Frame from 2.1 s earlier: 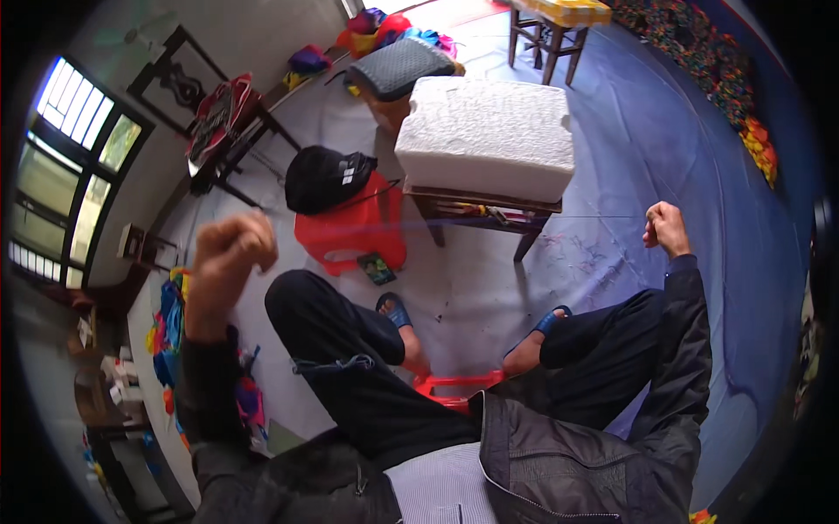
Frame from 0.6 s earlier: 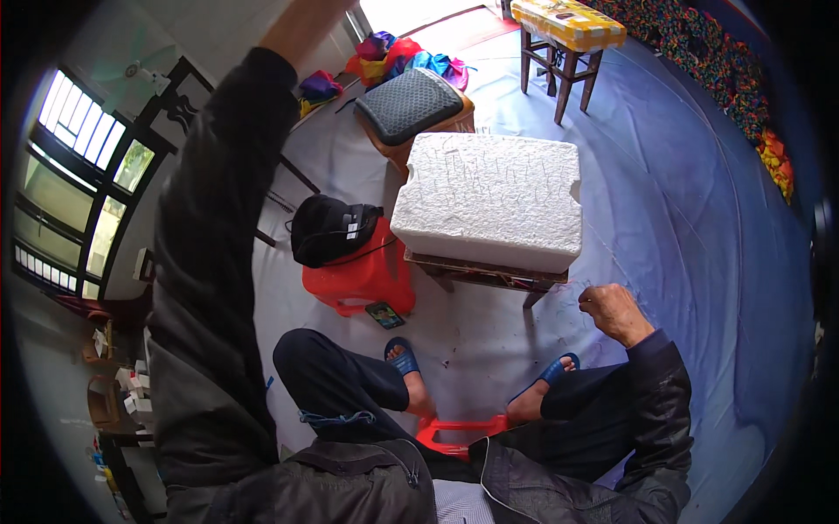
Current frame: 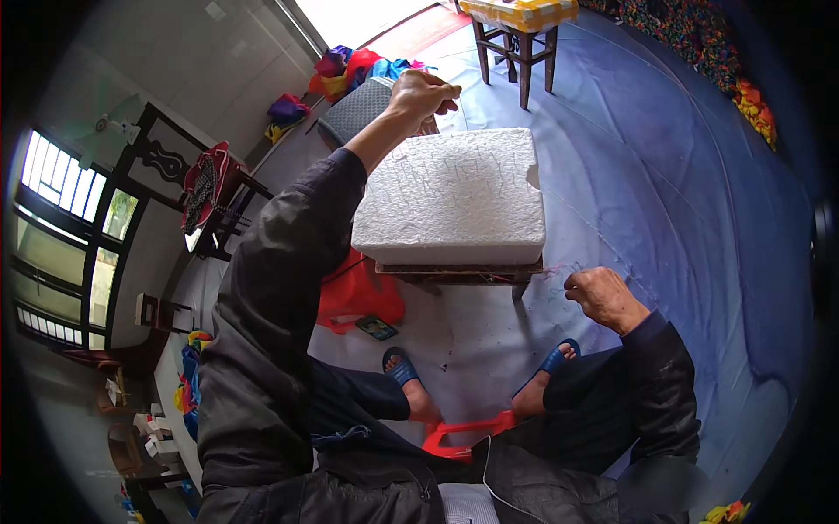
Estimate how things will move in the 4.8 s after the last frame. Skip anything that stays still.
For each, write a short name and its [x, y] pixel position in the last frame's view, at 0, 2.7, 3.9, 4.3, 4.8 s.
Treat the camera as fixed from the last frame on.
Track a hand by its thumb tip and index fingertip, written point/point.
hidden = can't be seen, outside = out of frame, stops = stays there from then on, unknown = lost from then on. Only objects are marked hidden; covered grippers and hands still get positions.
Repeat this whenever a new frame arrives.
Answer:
bundle of multicolored threads: [341, 435] [341, 435] [349, 439] [353, 438] [319, 440]
left hand: [459, 88]/[453, 92] [300, 293]/[294, 265] [323, 439]/[310, 426] [325, 438]/[313, 426] [348, 433]/[344, 425]
right hand: [570, 292]/[574, 290] [520, 354]/[519, 352] [377, 436]/[370, 430] [380, 435]/[371, 430] [388, 433]/[382, 430]

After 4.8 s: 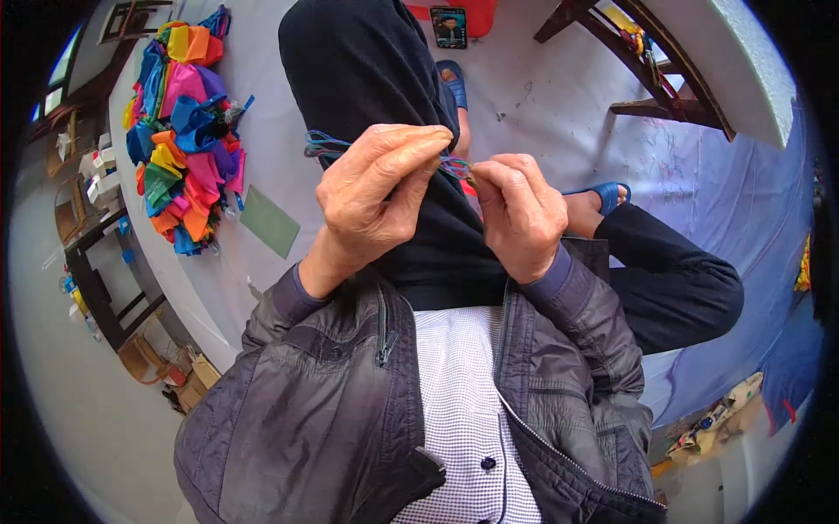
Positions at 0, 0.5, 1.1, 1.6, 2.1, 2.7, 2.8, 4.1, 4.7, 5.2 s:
bundle of multicolored threads: [343, 148] [343, 153] [348, 153] [344, 158] [345, 163] [337, 122] [348, 125] [443, 136] [420, 144] [420, 144]
blue thread strand: hidden hidden [491, 164] [584, 227] [648, 282] [668, 309] [669, 309] [590, 292] [635, 305] [713, 309]
left hand: [426, 149]/[439, 130] [453, 173]/[461, 155] [447, 164]/[460, 147] [446, 166]/[459, 152] [435, 165]/[454, 155] [321, 126]/[332, 106] [327, 128]/[340, 108] [443, 143]/[459, 109] [539, 226]/[560, 188] [531, 233]/[553, 219]
right hand: [478, 174]/[483, 165] [490, 173]/[494, 171] [549, 169]/[535, 171] [632, 179]/[615, 173] [751, 335]/[749, 328] [718, 355]/[715, 355] [715, 357]/[712, 357] [634, 381]/[632, 378] [715, 371]/[720, 367] [630, 289]/[636, 279]

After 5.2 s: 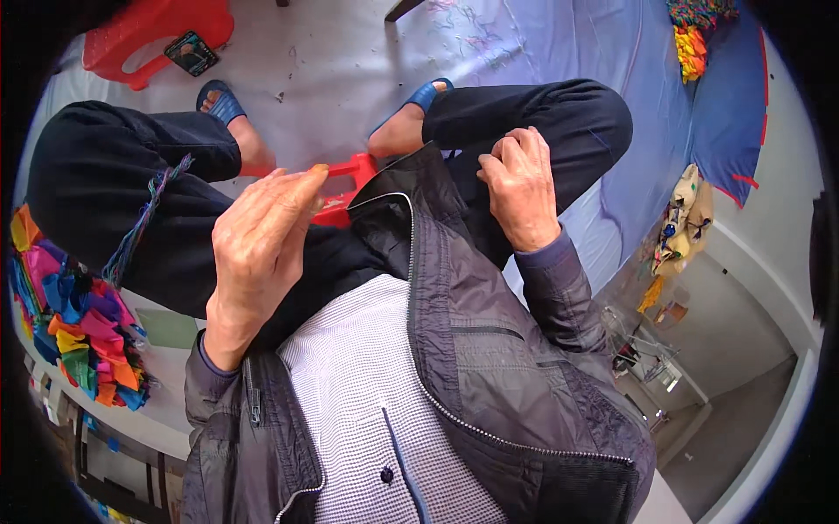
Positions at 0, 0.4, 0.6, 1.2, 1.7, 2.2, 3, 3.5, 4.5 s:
blue thread strand: [596, 136] [592, 131] [474, 143] [608, 144] [665, 161] [734, 190] [585, 147] hidden hidden
left hand: [315, 200]/[322, 171] [310, 193]/[316, 164] [320, 193]/[328, 162] [411, 160]/[430, 127] [446, 114]/[455, 92] outside unknown
right hand: [488, 172]/[487, 159] [491, 159]/[491, 153] [502, 138]/[506, 140] [518, 104]/[520, 103] [578, 133]/[583, 137] [718, 360]/[740, 338] [462, 70]/[444, 72] [461, 70]/[447, 73] [417, 76]/[437, 72]

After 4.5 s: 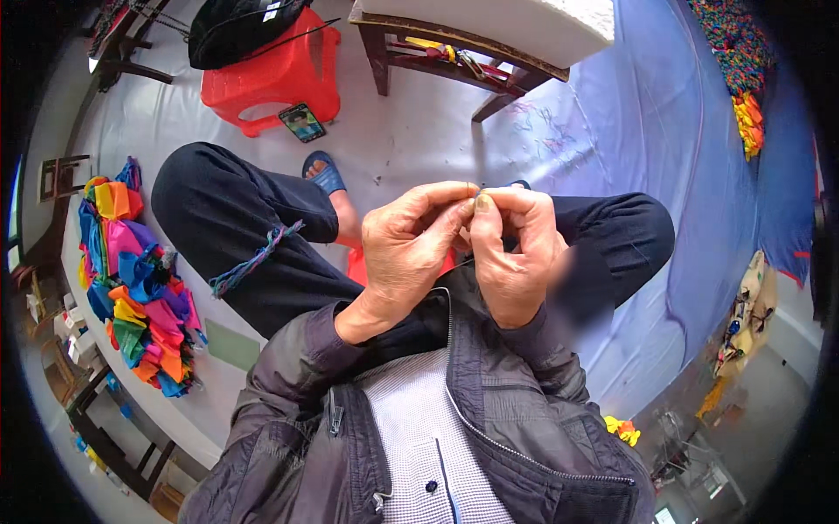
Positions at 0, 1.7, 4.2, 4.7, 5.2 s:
right hand: [479, 199]/[493, 197] [464, 194]/[477, 190] stops

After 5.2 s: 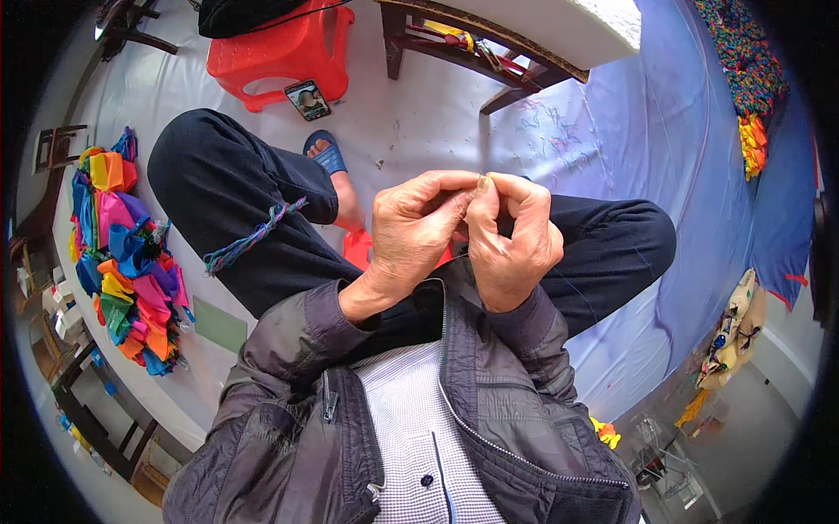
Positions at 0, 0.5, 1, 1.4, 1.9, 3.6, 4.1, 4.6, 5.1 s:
blue thread strand: [621, 249] hidden hidden hidden hidden hidden [579, 286] [577, 294] [566, 284]
sewing needle: hidden hidden hidden hidden hidden hidden hidden [443, 162] [457, 174]
right hand: [479, 181]/[495, 181] [477, 182]/[493, 179] [480, 181]/[497, 178] [478, 184]/[496, 183] [479, 184]/[495, 184] [474, 186]/[492, 183] [492, 199]/[510, 184] [641, 258]/[650, 251] [634, 248]/[638, 244]

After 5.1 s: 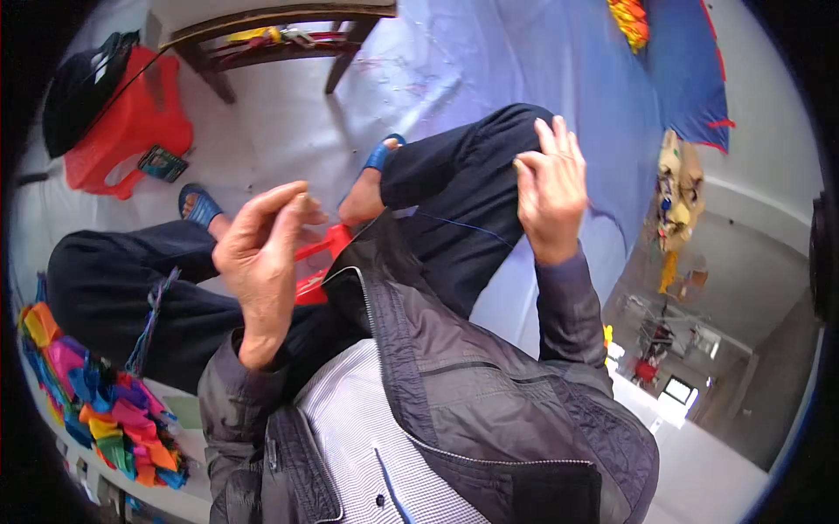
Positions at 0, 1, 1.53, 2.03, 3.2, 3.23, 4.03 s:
sewing needle: [291, 172] [327, 183] [321, 182] [322, 182] [326, 182] [326, 183] hidden
left hand: [298, 199]/[302, 184] [325, 205]/[326, 185] [317, 205]/[317, 184] [317, 205]/[318, 184] [321, 206]/[320, 188] stops
right hand: [525, 158]/[527, 153] [333, 193]/[342, 188] [327, 191]/[339, 193] unknown

